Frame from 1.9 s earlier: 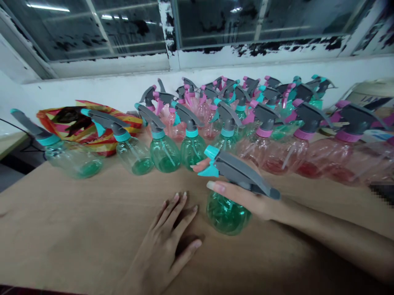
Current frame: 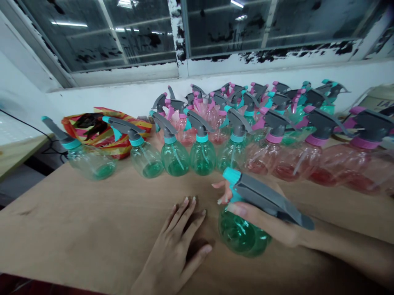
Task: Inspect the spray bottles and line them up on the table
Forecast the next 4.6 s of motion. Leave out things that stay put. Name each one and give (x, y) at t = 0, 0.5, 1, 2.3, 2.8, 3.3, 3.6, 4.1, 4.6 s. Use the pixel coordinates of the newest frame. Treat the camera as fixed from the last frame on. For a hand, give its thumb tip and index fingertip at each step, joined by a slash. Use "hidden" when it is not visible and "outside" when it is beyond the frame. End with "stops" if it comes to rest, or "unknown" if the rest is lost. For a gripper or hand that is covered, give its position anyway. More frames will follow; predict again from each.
green spray bottle with grey and teal trigger: (247, 217) (244, 215) hidden (245, 219) (246, 221) (243, 220) (241, 219) (113, 200) (114, 172)
left hand: (203, 242)/(206, 213) (204, 243)/(206, 212) (204, 243)/(207, 212) (204, 243)/(205, 212) (204, 244)/(207, 213) (195, 252)/(194, 221) (167, 273)/(167, 237) (101, 283)/(107, 248) (94, 270)/(100, 236)
right hand: (225, 204)/(225, 208) (223, 213)/(209, 190) unknown

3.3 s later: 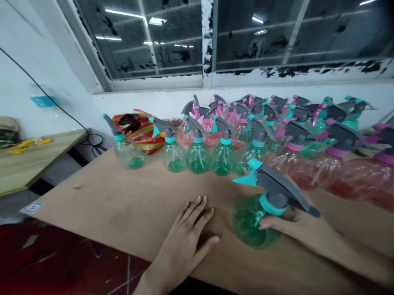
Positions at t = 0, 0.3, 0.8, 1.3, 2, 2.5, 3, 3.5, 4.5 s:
green spray bottle with grey and teal trigger: (263, 210) (261, 211) (151, 182) (149, 161) (148, 155) (148, 150) stops
green spray bottle with grey and teal trigger: (172, 149) (172, 149) (172, 149) (172, 149) (172, 149) (172, 149) (171, 154) (188, 195) (249, 214)
left hand: (215, 237)/(215, 210) (190, 250)/(191, 220) (139, 246)/(143, 220) (132, 237)/(136, 211) (132, 242)/(132, 211) (137, 237)/(137, 207) (135, 221)/(139, 200) (190, 222)/(171, 188) (217, 228)/(213, 202)

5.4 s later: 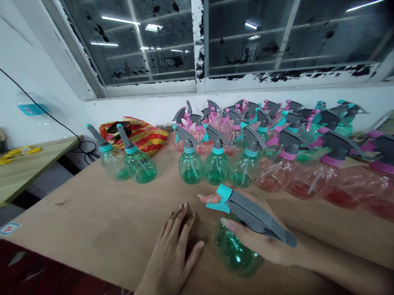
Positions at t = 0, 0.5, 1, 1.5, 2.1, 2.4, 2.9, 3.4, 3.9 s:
green spray bottle with grey and teal trigger: (241, 234) (240, 238) (239, 241) (238, 245) (238, 242) (239, 244) (237, 245) (238, 247) (240, 242)
right hand: (225, 221)/(205, 205) (231, 225)/(205, 210) (222, 227)/(219, 226) (224, 222)/(209, 205) (226, 221)/(211, 212) (225, 221)/(223, 224) (224, 218)/(216, 216) (223, 222)/(218, 221) (222, 220)/(211, 203)

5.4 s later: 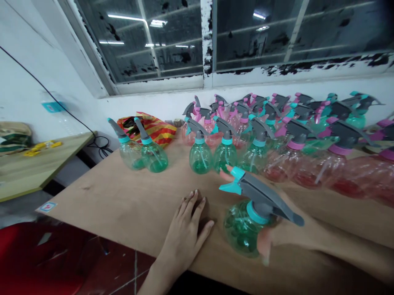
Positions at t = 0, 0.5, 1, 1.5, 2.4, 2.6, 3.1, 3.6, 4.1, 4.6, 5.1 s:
green spray bottle with grey and teal trigger: (251, 218) (240, 221) (186, 184) (169, 162) (167, 154) (167, 154) (173, 154) stops
green spray bottle with grey and teal trigger: (200, 151) (200, 151) (200, 151) (200, 151) (200, 151) (200, 151) (200, 151) (200, 151) (200, 151) (198, 156) (224, 212)
left hand: (211, 221)/(206, 199) (211, 226)/(205, 201) (178, 224)/(176, 201) (169, 225)/(166, 200) (167, 223)/(164, 199) (165, 220)/(166, 198) (171, 223)/(170, 199) (171, 221)/(169, 198) (170, 219)/(169, 199) (170, 222)/(173, 203) unknown
right hand: (239, 245)/(231, 172) (245, 222)/(237, 198) (187, 178)/(188, 168) (169, 157)/(171, 148) (180, 160)/(188, 139) (182, 163)/(186, 156) (170, 153)/(181, 137) (168, 156)/(181, 138) (202, 152)/(209, 146) (192, 157)/(204, 146) (219, 225)/(227, 197)

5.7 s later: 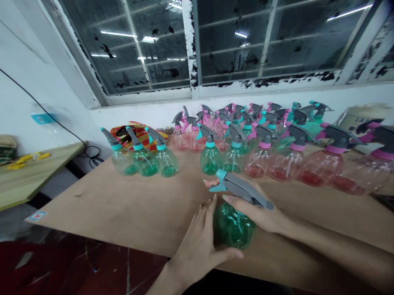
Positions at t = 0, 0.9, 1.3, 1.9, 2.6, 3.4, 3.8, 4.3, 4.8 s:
green spray bottle with grey and teal trigger: (236, 213) (212, 186) (213, 184) (214, 184) (216, 185) (219, 184) (220, 184) (217, 182) (216, 180)
left hand: (243, 255)/(219, 197) (215, 235)/(208, 204) (211, 231)/(208, 205) (211, 231)/(207, 206) (208, 230)/(206, 208) (200, 220)/(198, 199) (204, 218)/(199, 194) stops
right hand: (226, 196)/(210, 185) (211, 181)/(204, 178) (212, 180)/(203, 173) (213, 178)/(210, 181) (210, 183)/(202, 172) (209, 182)/(206, 183) (210, 184)/(203, 177) (209, 184)/(208, 183) (210, 183)/(202, 174)

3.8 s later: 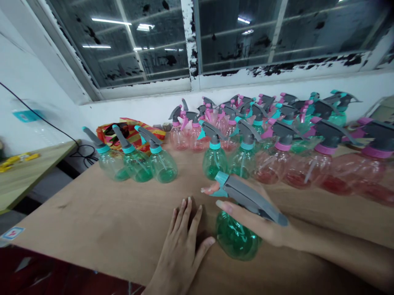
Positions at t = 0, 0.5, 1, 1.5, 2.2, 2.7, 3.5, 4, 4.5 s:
green spray bottle with grey and teal trigger: (239, 221) (238, 221) (236, 216) (235, 217) (235, 218) (237, 222) (215, 196) (187, 166) (187, 161)
left hand: (209, 237)/(202, 207) (208, 235)/(202, 206) (208, 236)/(202, 207) (208, 236)/(202, 208) (209, 237)/(203, 208) (210, 237)/(203, 209) (196, 227)/(188, 208) (185, 222)/(179, 208) (185, 222)/(179, 207)
right hand: (219, 206)/(209, 195) (218, 208)/(216, 205) (219, 205)/(208, 192) (219, 204)/(206, 186) (219, 201)/(220, 206) (222, 225)/(210, 183) (218, 203)/(219, 182) (186, 168)/(193, 155) (189, 168)/(192, 151)

